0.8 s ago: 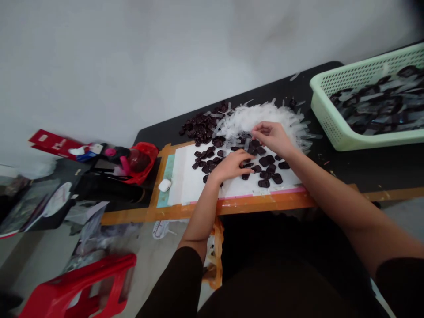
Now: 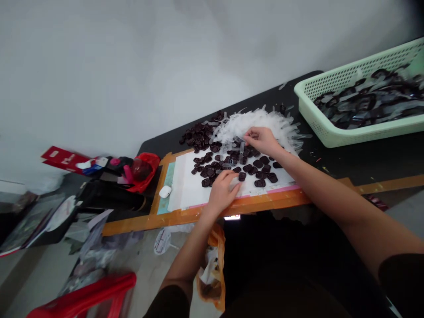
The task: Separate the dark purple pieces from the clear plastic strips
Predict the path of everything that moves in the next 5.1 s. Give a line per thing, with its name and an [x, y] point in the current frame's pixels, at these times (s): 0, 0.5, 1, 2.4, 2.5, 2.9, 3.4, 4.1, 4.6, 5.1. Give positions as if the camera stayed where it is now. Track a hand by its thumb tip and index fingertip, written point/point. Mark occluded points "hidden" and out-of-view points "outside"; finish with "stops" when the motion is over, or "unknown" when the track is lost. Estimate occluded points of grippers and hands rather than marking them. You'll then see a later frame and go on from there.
clear strip with dark piece: [242, 150] [241, 146] [235, 149] [230, 152] [230, 153] [232, 152] stops
dark purple oval piece: [234, 181] [234, 148] [230, 149] [221, 149] [220, 150] [225, 150] [227, 151] [229, 148] stops
left hand: [240, 184]/[241, 176] [238, 150]/[239, 146] [232, 146]/[236, 147] [225, 144]/[225, 146] [226, 144]/[225, 147] [229, 145]/[227, 149] [229, 146]/[228, 149] [232, 149]/[231, 147] [231, 151]/[232, 149] [232, 154]/[232, 152]
right hand: [243, 139]/[245, 140] [242, 137]/[244, 140] [234, 145]/[237, 148] [235, 152]/[233, 153] [235, 154]/[233, 154] [237, 153]/[238, 154] [237, 154]/[236, 154] [233, 149]/[235, 151] stops

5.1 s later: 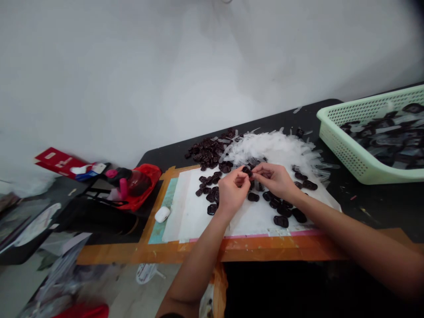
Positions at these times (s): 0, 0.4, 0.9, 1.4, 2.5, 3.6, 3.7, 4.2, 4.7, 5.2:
dark purple oval piece: hidden hidden hidden hidden hidden hidden hidden [243, 187] [244, 180] [245, 171]
left hand: [250, 179]/[250, 177] [249, 181]/[248, 180] [250, 173]/[245, 173] [253, 175]/[249, 172] [253, 175]/[246, 172] [247, 173]/[248, 176] [240, 169]/[241, 174] [249, 194]/[246, 189] [255, 183]/[249, 172] [249, 173]/[248, 166]
right hand: [253, 176]/[252, 176] [252, 181]/[246, 172] [252, 176]/[251, 177] [260, 164]/[257, 165] [254, 173]/[257, 176] [252, 181]/[254, 181] [251, 182]/[257, 184] [263, 161]/[259, 162] [254, 173]/[253, 175] [256, 167]/[257, 171]

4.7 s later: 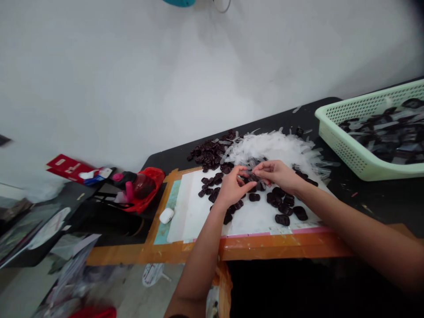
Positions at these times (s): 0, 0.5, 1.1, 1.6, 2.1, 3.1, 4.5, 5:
dark purple oval piece: [245, 179] [245, 171] [247, 173] [247, 169] [247, 170] [248, 170] [249, 172] [252, 173]
left hand: [256, 182]/[250, 171] [249, 173]/[249, 166] [253, 175]/[248, 174] [250, 173]/[245, 165] [252, 175]/[245, 169] [250, 174]/[249, 171] [256, 177]/[248, 169] [258, 180]/[252, 170]

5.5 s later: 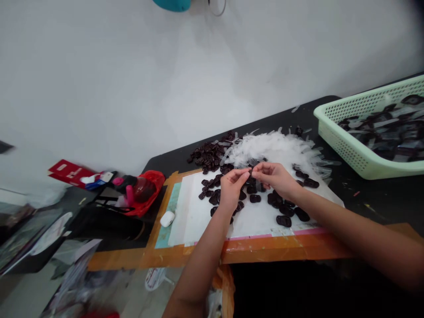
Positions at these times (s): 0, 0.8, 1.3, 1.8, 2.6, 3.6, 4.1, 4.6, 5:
clear strip with dark piece: hidden hidden [259, 180] [257, 175] [256, 171] [250, 174] stops
dark purple oval piece: hidden hidden [250, 190] [246, 183] [245, 174] [244, 174] [244, 176] [247, 171] [246, 175]
left hand: [249, 174]/[250, 171] [238, 169]/[239, 175] [257, 195]/[255, 188] [253, 185]/[251, 184] [246, 174]/[243, 173] [246, 171]/[243, 172] [252, 175]/[250, 174] [250, 174]/[248, 170] [250, 177]/[251, 175]
right hand: [252, 174]/[255, 175] [253, 181]/[254, 179] [263, 178]/[253, 178] [257, 171]/[258, 170] [258, 165]/[258, 163] [256, 177]/[254, 175] [256, 177]/[258, 176] [253, 174]/[256, 175] [252, 174]/[256, 176]

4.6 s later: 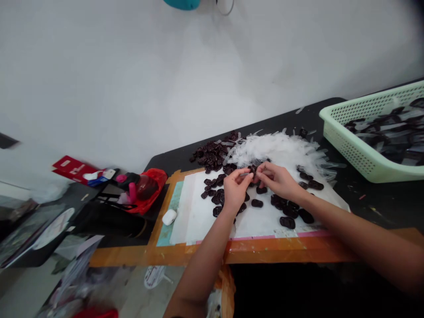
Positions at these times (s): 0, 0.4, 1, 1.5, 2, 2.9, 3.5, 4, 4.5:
dark purple oval piece: [251, 171] [250, 175] [251, 177] [249, 182] [253, 172] [257, 174] [255, 173] [255, 173] hidden
left hand: [254, 174]/[252, 170] [254, 177]/[254, 175] [256, 177]/[256, 175] [254, 182]/[256, 183] [257, 175]/[253, 174] [261, 179]/[255, 173] [259, 178]/[253, 173] [259, 177]/[255, 174] [253, 174]/[255, 177]
right hand: [257, 174]/[260, 175] [256, 174]/[259, 176] [256, 176]/[258, 176] [256, 181]/[251, 169] [259, 172]/[258, 171] [259, 173]/[264, 177] [260, 171]/[260, 175] stops

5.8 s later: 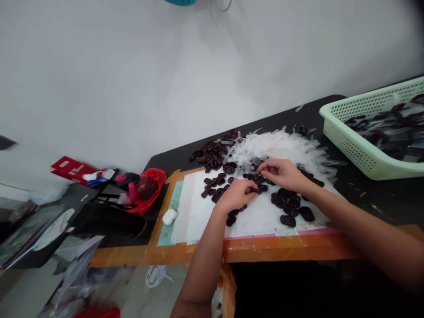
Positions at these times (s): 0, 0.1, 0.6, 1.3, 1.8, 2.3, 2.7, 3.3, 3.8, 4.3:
dark purple oval piece: [254, 190] [248, 179] [237, 173] [243, 171] [248, 173] [245, 171] [245, 173] [246, 176] [246, 177] [250, 178]
clear strip with dark piece: [259, 176] [256, 179] [251, 181] [259, 173] [255, 174] stops
left hand: [258, 195]/[261, 192] [253, 182]/[254, 181] [242, 169]/[237, 175] [241, 169]/[244, 169] [246, 170]/[246, 171] [249, 170]/[244, 167] [253, 172]/[248, 171] [253, 172]/[249, 173] stops
right hand: [262, 174]/[259, 173] [262, 182]/[258, 183] [257, 189]/[257, 191] [261, 169]/[260, 159] [260, 173]/[257, 173] [259, 176]/[255, 176] [260, 177]/[258, 178] [259, 178]/[257, 179] [259, 178]/[258, 179] [257, 174]/[259, 177]

